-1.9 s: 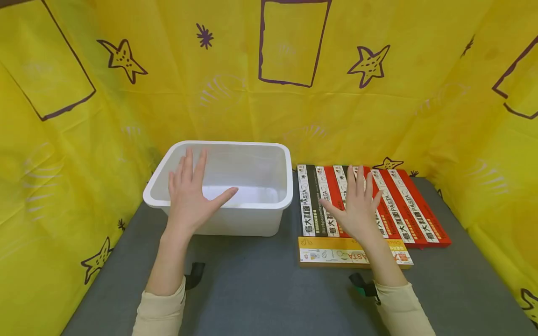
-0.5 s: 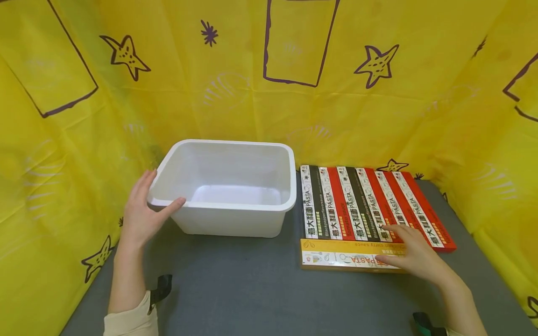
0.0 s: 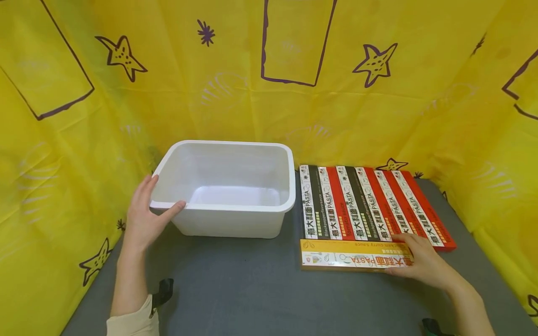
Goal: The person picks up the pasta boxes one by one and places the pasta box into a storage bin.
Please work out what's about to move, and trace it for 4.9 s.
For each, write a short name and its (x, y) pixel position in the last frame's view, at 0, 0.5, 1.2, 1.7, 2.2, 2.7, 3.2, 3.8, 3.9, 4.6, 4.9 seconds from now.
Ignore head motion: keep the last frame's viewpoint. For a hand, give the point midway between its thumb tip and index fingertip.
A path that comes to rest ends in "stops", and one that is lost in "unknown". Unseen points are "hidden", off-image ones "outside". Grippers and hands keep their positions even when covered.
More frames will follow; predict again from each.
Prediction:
yellow pasta box: (356, 255) (357, 255) (356, 256) (357, 258) (356, 261) (356, 257) (353, 255) (348, 256) (346, 256) (342, 242) (339, 231)
right hand: (388, 256) (394, 257) (393, 265) (393, 267) (396, 271) (397, 263) (395, 259) (391, 257) (391, 256) (397, 246) (394, 237)

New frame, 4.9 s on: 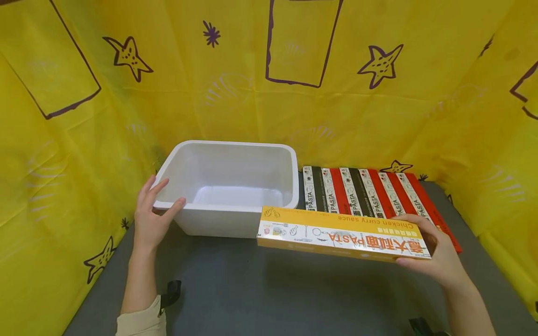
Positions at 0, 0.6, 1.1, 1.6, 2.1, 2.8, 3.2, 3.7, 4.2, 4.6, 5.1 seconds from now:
yellow pasta box: (342, 233) (329, 199) (314, 182) (301, 177) (286, 173) (272, 169) (269, 171) (267, 174) (268, 175) (266, 174) (262, 176)
right hand: (398, 240) (381, 208) (361, 191) (342, 181) (324, 171) (300, 164) (289, 163) (284, 158) (291, 158) (289, 158) (287, 163)

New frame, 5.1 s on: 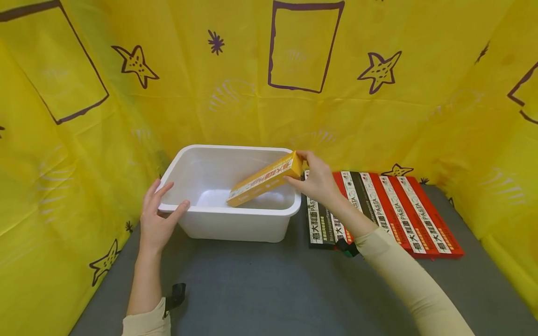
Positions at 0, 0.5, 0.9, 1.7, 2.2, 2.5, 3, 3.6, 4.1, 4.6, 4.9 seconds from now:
yellow pasta box: (265, 179) (260, 179) (257, 180) (246, 186) (241, 198) stops
right hand: (289, 166) (285, 165) (283, 165) (280, 167) (287, 167) (294, 169) (305, 179) (321, 195) (338, 203) (369, 208) (388, 211)

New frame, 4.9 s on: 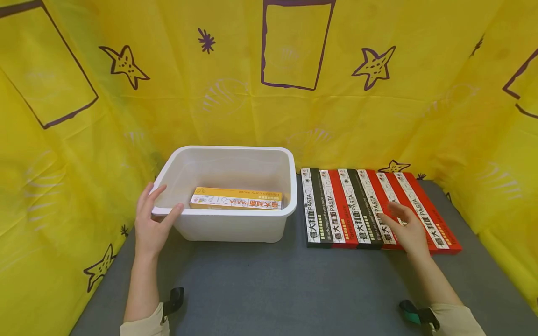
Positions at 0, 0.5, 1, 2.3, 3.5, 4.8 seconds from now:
right hand: (385, 208) (412, 214) (430, 220) (444, 230) (446, 230) unknown

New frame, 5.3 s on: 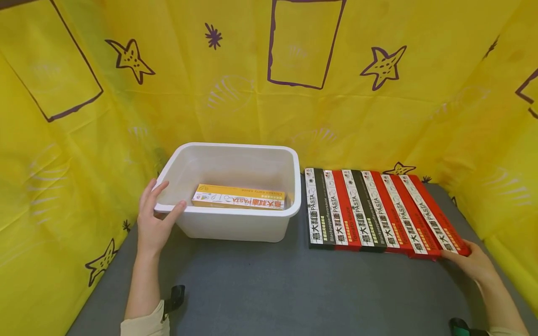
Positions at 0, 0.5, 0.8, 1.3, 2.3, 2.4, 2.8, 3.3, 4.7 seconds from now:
red pasta box: (433, 214) (436, 213) (439, 211) (444, 209) (451, 201) (449, 199) (429, 191) (395, 183) (302, 190)
right hand: (452, 246) (463, 241) (469, 237) (472, 226) (489, 220) (488, 218) (476, 208) (452, 199) (353, 178)

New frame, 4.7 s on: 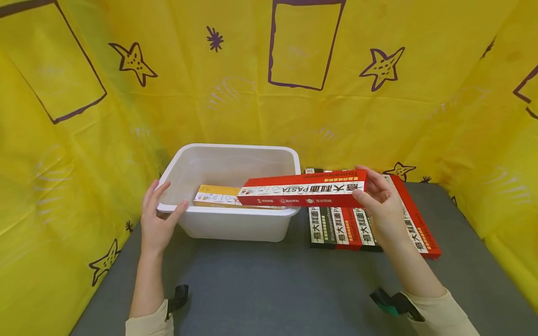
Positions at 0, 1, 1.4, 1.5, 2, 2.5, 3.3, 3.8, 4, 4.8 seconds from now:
red pasta box: (303, 189) (276, 194) (271, 197) (268, 197) (260, 198) (238, 206) stops
right hand: (353, 176) (301, 177) (292, 181) (291, 182) (289, 187) (296, 191) (329, 201) (350, 210) (364, 212) (404, 221)

